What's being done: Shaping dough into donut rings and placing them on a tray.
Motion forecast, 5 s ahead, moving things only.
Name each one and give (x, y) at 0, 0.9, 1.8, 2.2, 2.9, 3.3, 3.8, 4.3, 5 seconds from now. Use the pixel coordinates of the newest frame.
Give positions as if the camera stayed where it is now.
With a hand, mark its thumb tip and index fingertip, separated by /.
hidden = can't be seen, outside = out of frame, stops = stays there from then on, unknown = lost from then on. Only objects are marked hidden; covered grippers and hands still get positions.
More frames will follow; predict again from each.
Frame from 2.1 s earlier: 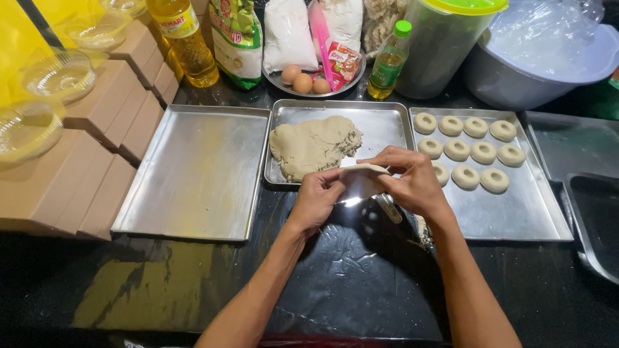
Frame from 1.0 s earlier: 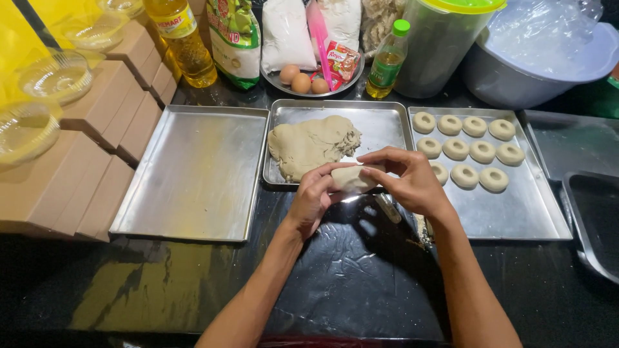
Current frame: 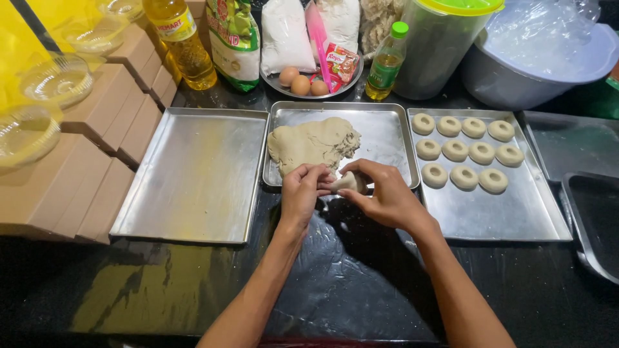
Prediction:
small piece of dough: (345, 183) (331, 196) hidden hidden hidden (343, 210) hidden hidden hidden
left hand: (321, 164)/(331, 173) (337, 163)/(339, 193) (307, 163)/(352, 172) (319, 159)/(358, 173) (313, 169)/(372, 172) (311, 167)/(370, 176) (290, 160)/(338, 152) (326, 175)/(379, 179) (309, 167)/(355, 161)
right hand: (343, 194)/(343, 173) (347, 179)/(346, 161) (331, 185)/(332, 168) (357, 162)/(356, 169) (301, 215)/(298, 171) (344, 183)/(334, 145) (303, 233)/(305, 170) (343, 186)/(337, 147) (318, 215)/(314, 163)

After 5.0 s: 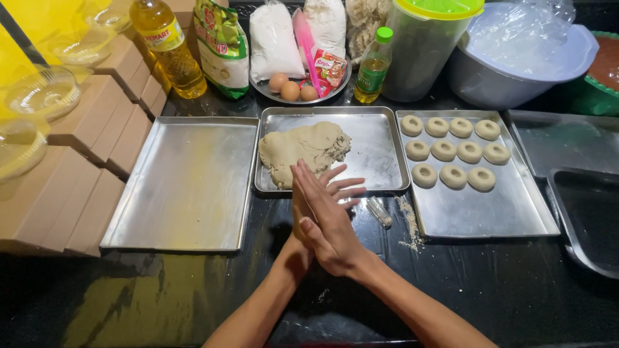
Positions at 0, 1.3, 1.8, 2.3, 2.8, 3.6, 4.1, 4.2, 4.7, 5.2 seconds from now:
left hand: (295, 171)/(341, 163) (301, 175)/(350, 173) (315, 179)/(371, 186) (302, 180)/(371, 179) (297, 180)/(345, 162) (313, 177)/(359, 174) (345, 182)/(347, 162) (340, 177)/(335, 156) (352, 189)/(336, 161) (343, 185)/(331, 160)
right hand: (304, 217)/(299, 167) (323, 189)/(321, 151) (337, 187)/(337, 146) (317, 214)/(315, 159) (309, 241)/(297, 175) (334, 201)/(325, 149) (359, 179)/(345, 163) (338, 198)/(331, 172) (334, 205)/(330, 182) (332, 215)/(320, 179)

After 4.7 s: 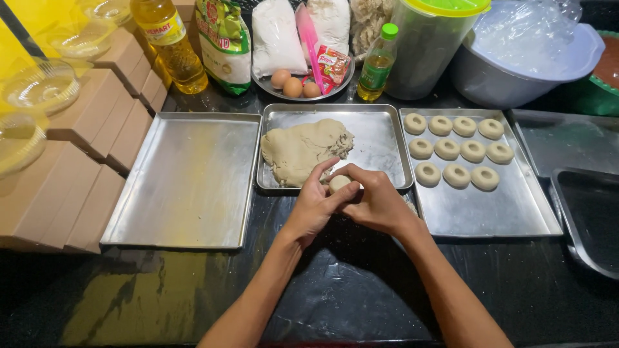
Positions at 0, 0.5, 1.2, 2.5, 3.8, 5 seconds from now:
left hand: (355, 187)/(339, 159) (346, 183)/(333, 157) (356, 199)/(336, 157) (357, 202)/(339, 157) (355, 193)/(336, 156) (358, 202)/(339, 155)

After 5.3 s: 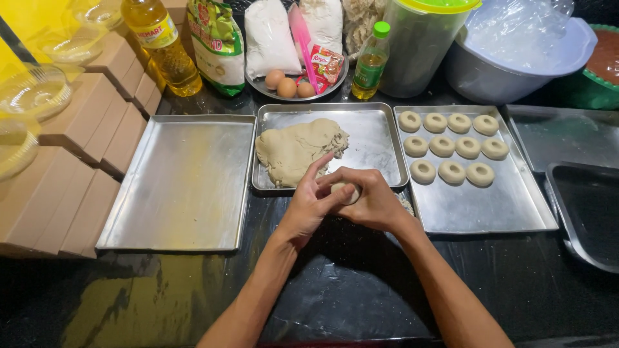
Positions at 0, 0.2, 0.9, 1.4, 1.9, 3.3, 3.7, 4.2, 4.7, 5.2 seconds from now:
left hand: (351, 191)/(334, 155) (349, 190)/(332, 153) (356, 199)/(335, 156) (352, 193)/(330, 156) (353, 198)/(332, 152) (352, 195)/(327, 148) (348, 193)/(322, 149) (318, 166)/(328, 151) (311, 162)/(325, 153) (343, 184)/(326, 152)
right hand: (330, 205)/(322, 186) (330, 205)/(322, 179) (332, 202)/(336, 185) (332, 196)/(341, 179) (333, 206)/(333, 191) (333, 205)/(329, 188) (334, 204)/(323, 173) (327, 205)/(323, 173) (326, 210)/(319, 169) (329, 204)/(328, 169)

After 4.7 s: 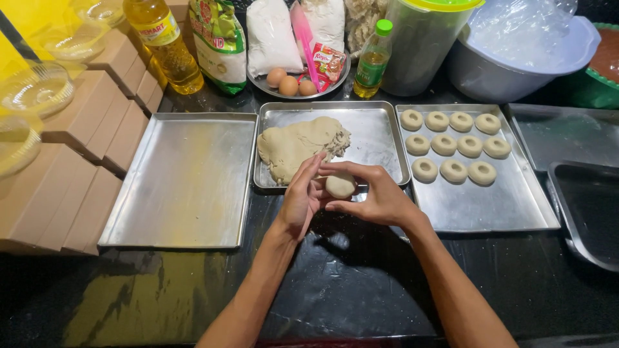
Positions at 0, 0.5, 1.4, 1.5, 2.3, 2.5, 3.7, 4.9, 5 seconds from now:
left hand: (314, 161)/(328, 151) (346, 182)/(329, 151) (352, 196)/(336, 153) (353, 196)/(336, 151) (344, 194)/(329, 154) (339, 182)/(329, 156) (349, 197)/(330, 147) (345, 194)/(330, 155) (342, 192)/(328, 154)
right hand: (329, 208)/(322, 167) (332, 202)/(331, 167) (335, 209)/(325, 183) (334, 210)/(324, 183) (331, 206)/(322, 175) (330, 200)/(325, 175) (333, 207)/(319, 171) (329, 223)/(318, 187) (331, 220)/(315, 184)

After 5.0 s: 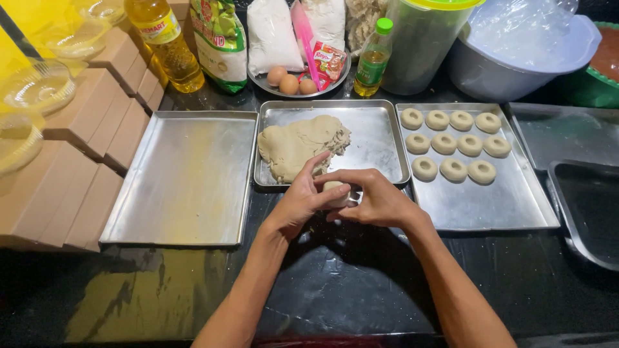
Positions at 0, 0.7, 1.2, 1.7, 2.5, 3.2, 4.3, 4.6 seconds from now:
small piece of dough: (336, 192) (338, 188) (345, 184) (346, 185) (345, 187) (337, 181) (340, 185) (346, 178)
left hand: (343, 191)/(329, 153) (347, 196)/(329, 147) (346, 190)/(327, 149) (351, 194)/(331, 147) (348, 194)/(332, 149) (344, 190)/(326, 144) (323, 167)/(329, 149) (328, 172)/(330, 148)
right hand: (332, 219)/(316, 183) (324, 205)/(320, 183) (336, 203)/(326, 169) (331, 201)/(328, 181) (332, 202)/(324, 181) (336, 199)/(324, 156) (330, 204)/(326, 168) (339, 188)/(330, 161)

